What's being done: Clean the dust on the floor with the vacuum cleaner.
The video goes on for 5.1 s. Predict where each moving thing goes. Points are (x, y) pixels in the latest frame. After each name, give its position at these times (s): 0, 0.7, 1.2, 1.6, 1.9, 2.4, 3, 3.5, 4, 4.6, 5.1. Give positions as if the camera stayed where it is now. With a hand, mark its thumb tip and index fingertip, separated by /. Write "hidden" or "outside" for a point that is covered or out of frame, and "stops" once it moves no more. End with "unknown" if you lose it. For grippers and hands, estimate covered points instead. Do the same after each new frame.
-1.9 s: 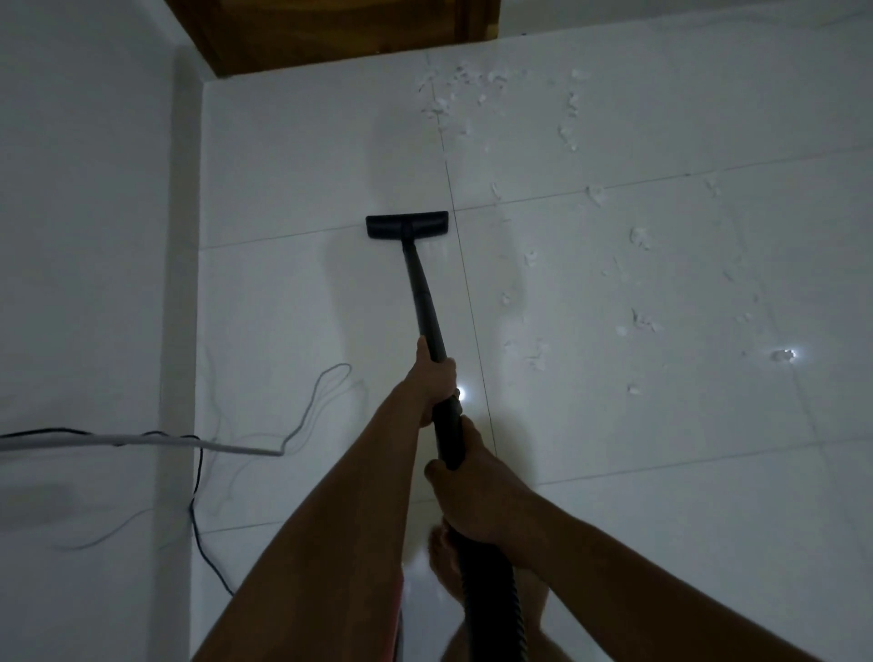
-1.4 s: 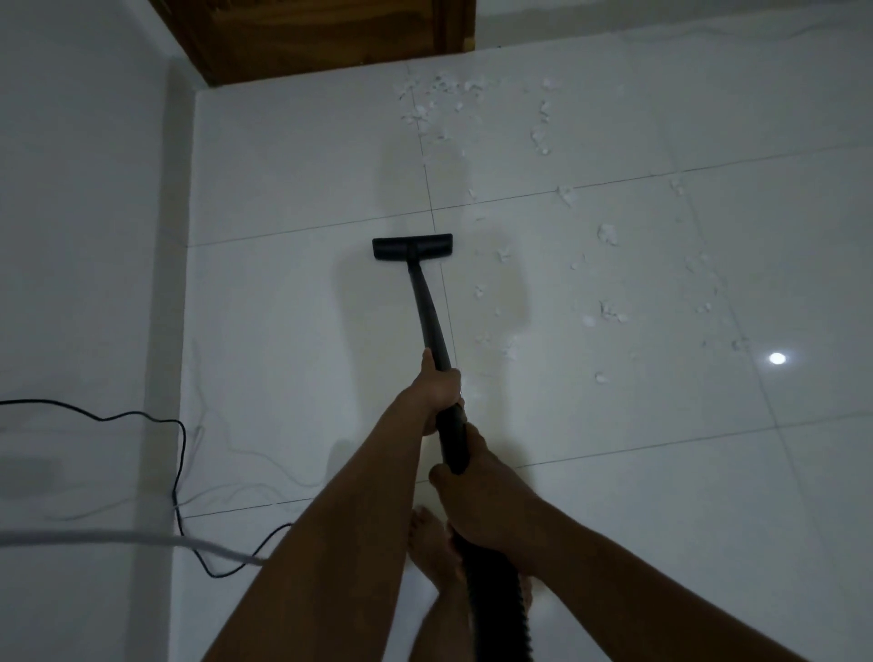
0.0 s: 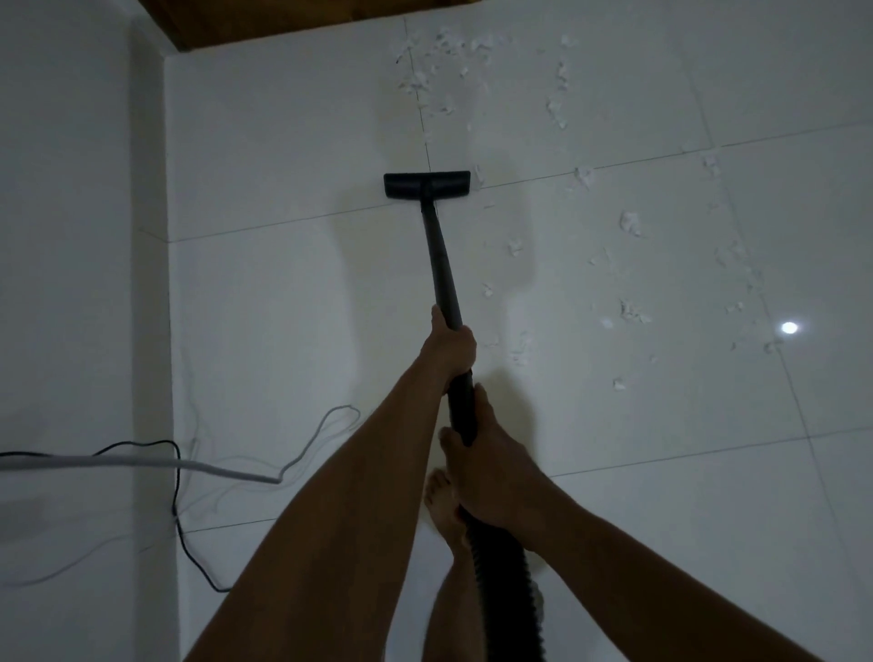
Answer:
black vacuum cleaner wand with floor nozzle and hose: (447, 300) (450, 323) (453, 341) (450, 316) (443, 286) (445, 257) (452, 234) (447, 207) (428, 163) (429, 172) (428, 176)
left hand: (464, 327)/(434, 303) (467, 347)/(438, 321) (471, 366)/(443, 339) (467, 344)/(441, 317) (460, 314)/(433, 289) (463, 288)/(434, 266) (466, 264)/(439, 246) (464, 235)/(437, 220) (444, 195)/(421, 182) (445, 201)/(420, 187) (445, 208)/(420, 193)
right hand: (444, 422)/(475, 371) (444, 451)/(471, 399) (453, 473)/(479, 419) (450, 443)/(476, 394) (437, 407)/(466, 362) (445, 376)/(475, 333) (455, 346)/(479, 311) (449, 314)/(472, 274) (427, 261)/(453, 230) (428, 271)/(452, 240) (428, 276)/(454, 245)

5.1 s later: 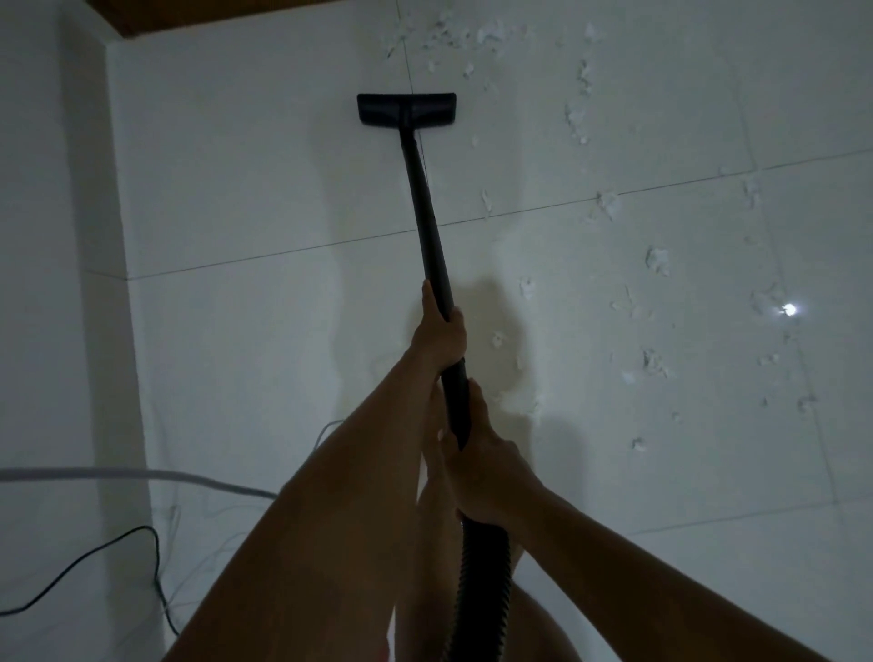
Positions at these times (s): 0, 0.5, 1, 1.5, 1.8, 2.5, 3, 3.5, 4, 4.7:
black vacuum cleaner wand with floor nozzle and hose: (436, 273) (415, 200) (413, 189) (416, 189) (412, 169) (402, 118) (408, 147) (433, 130) (399, 55) (356, 33)
left hand: (457, 306)/(425, 278) (434, 234)/(404, 211) (434, 223)/(404, 203) (437, 225)/(407, 204) (432, 206)/(403, 185) (420, 155)/(393, 135) (431, 186)/(401, 164) (457, 177)/(419, 155) (425, 112)/(391, 97) (390, 99)/(367, 88)
right hand: (441, 425)/(471, 372) (414, 337)/(446, 290) (416, 326)/(446, 277) (421, 325)/(453, 281) (414, 298)/(444, 256) (401, 237)/(431, 198) (410, 274)/(441, 226) (442, 259)/(459, 214) (398, 171)/(420, 122) (336, 135)/(366, 91)

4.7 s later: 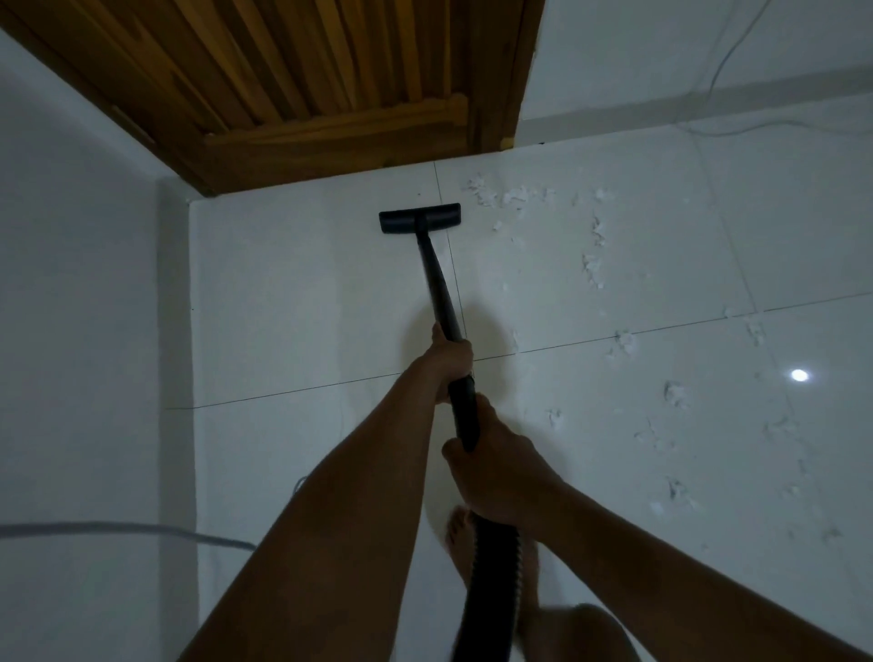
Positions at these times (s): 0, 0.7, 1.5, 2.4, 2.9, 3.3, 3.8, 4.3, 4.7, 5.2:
black vacuum cleaner wand with floor nozzle and hose: (446, 318) (442, 267) (459, 319) (490, 406) (538, 588) outside outside outside outside outside
left hand: (464, 346)/(441, 322) (456, 298)/(435, 279) (475, 348)/(447, 325) (504, 428)/(470, 396) (551, 593)/(511, 549) outside/(527, 659) outside outside outside outside
right hand: (449, 442)/(462, 385) (440, 375)/(462, 325) (458, 445)/(475, 393) (504, 554)/(513, 489) outside outside outside outside outside outside

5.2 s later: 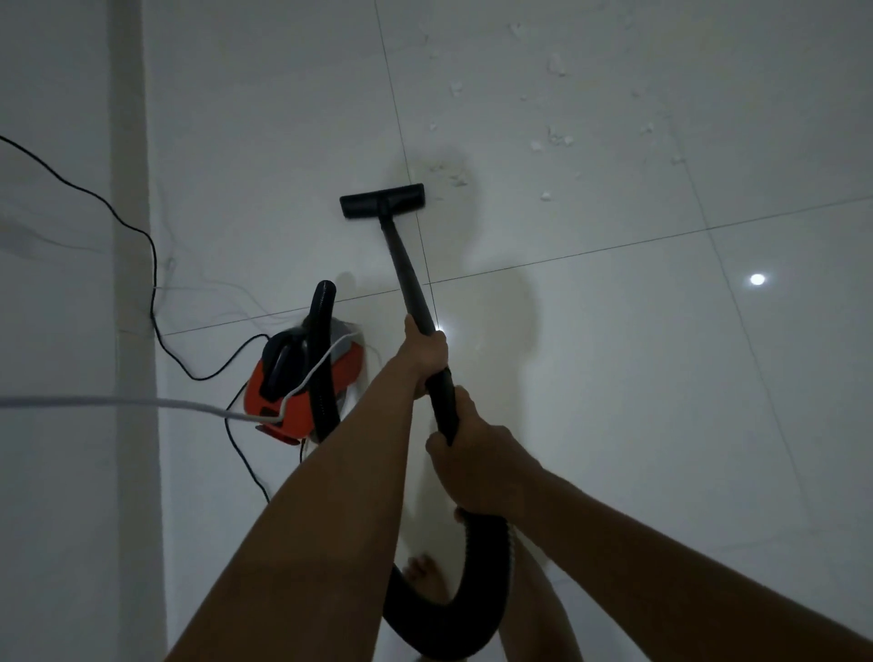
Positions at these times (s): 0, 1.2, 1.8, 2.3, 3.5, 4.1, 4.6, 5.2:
black vacuum cleaner wand with floor nozzle and hose: (417, 307) (479, 364) (476, 368) (484, 359) (503, 304) (497, 288) (506, 271) (489, 227)
left hand: (441, 339)/(418, 317) (495, 396)/(470, 364) (492, 396)/(460, 364) (499, 389)/(466, 355) (516, 335)/(487, 309) (507, 316)/(478, 293) (519, 301)/(487, 279) (502, 260)/(471, 241)
right hand: (438, 433)/(449, 387) (492, 501)/(497, 463) (489, 508)/(496, 466) (493, 500)/(500, 453) (520, 423)/(532, 380) (509, 399)/(520, 359) (527, 381)/(536, 342) (499, 323)/(512, 293)

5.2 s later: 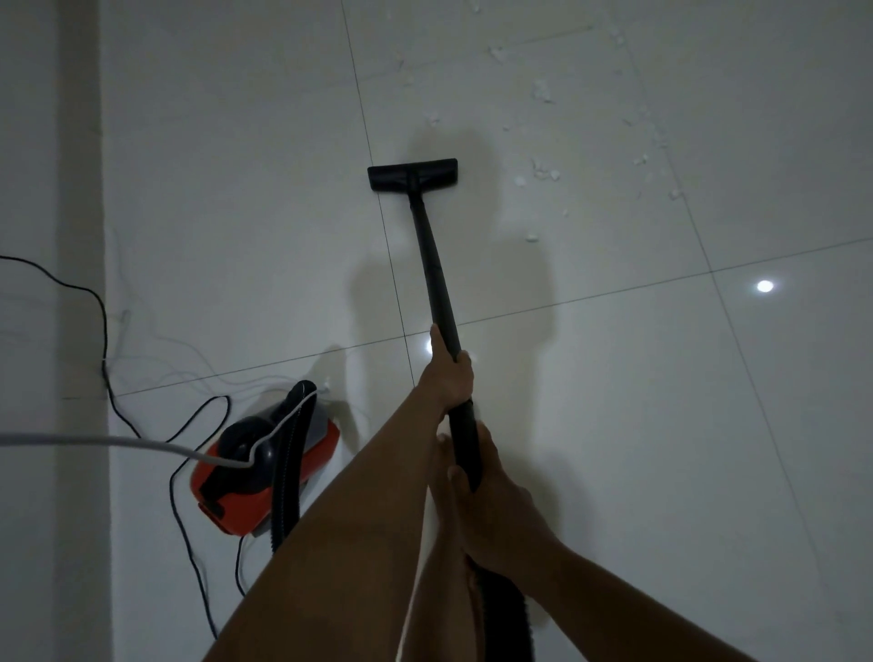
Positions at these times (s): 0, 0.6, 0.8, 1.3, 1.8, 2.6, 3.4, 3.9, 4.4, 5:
black vacuum cleaner wand with floor nozzle and hose: (445, 321) (429, 243) (432, 229) (433, 196) (435, 145) (448, 110) (413, 69) (404, 49) (391, 6) outside
left hand: (464, 353)/(431, 324) (451, 278)/(421, 255) (457, 268)/(425, 246) (459, 236)/(426, 219) (457, 186)/(426, 172) (475, 155)/(437, 147) (437, 111)/(406, 104) (427, 90)/(398, 82) (417, 55)/(389, 50) (408, 11)/(382, 6)
right hand: (450, 459)/(469, 411) (436, 361)/(455, 320) (444, 351)/(463, 310) (445, 308)/(462, 272) (448, 240)/(466, 212) (472, 197)/(479, 181) (420, 144)/(439, 125) (408, 121)/(426, 106) (391, 60)/(413, 49) (383, 13)/(405, 6)

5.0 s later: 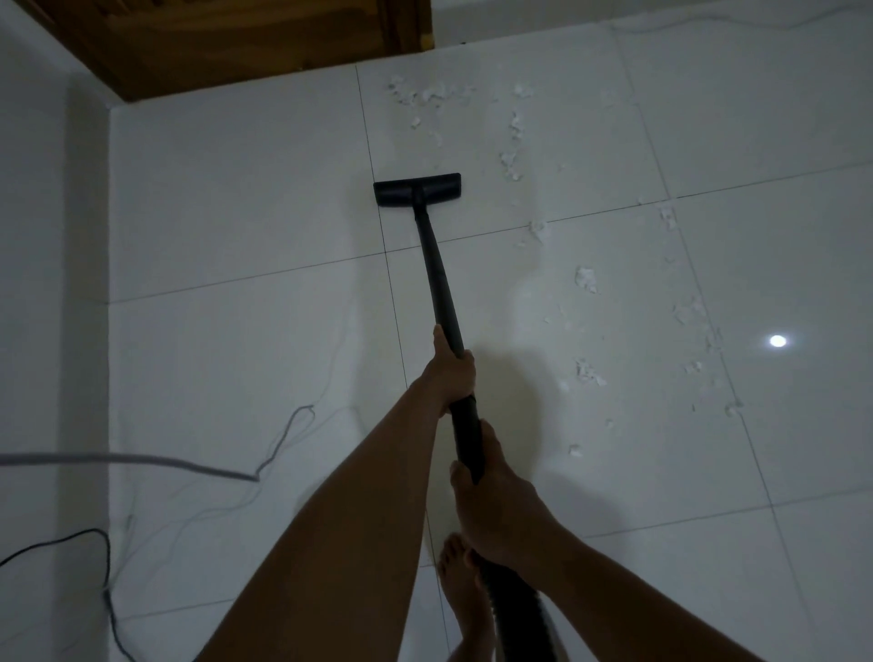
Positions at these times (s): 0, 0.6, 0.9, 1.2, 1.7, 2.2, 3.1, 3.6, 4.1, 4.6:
black vacuum cleaner wand with floor nozzle and hose: (447, 321) (445, 265) (447, 249) (452, 234) (438, 211) (415, 175) (404, 139) (399, 116) (389, 55) (395, 23)
left hand: (469, 350)/(436, 321) (464, 293)/(433, 270) (466, 280)/(435, 257) (471, 265)/(440, 244) (461, 245)/(429, 227) (437, 209)/(408, 193) (425, 174)/(400, 159) (419, 151)/(393, 138) (415, 102)/(387, 94) (419, 72)/(391, 66)
right hand: (455, 457)/(475, 407) (452, 381)/(475, 339) (454, 360)/(476, 322) (467, 342)/(485, 305) (448, 311)/(460, 282) (421, 268)/(444, 240) (406, 229)/(431, 201) (400, 198)/(425, 171) (384, 117)/(400, 103) (392, 80)/(407, 66)

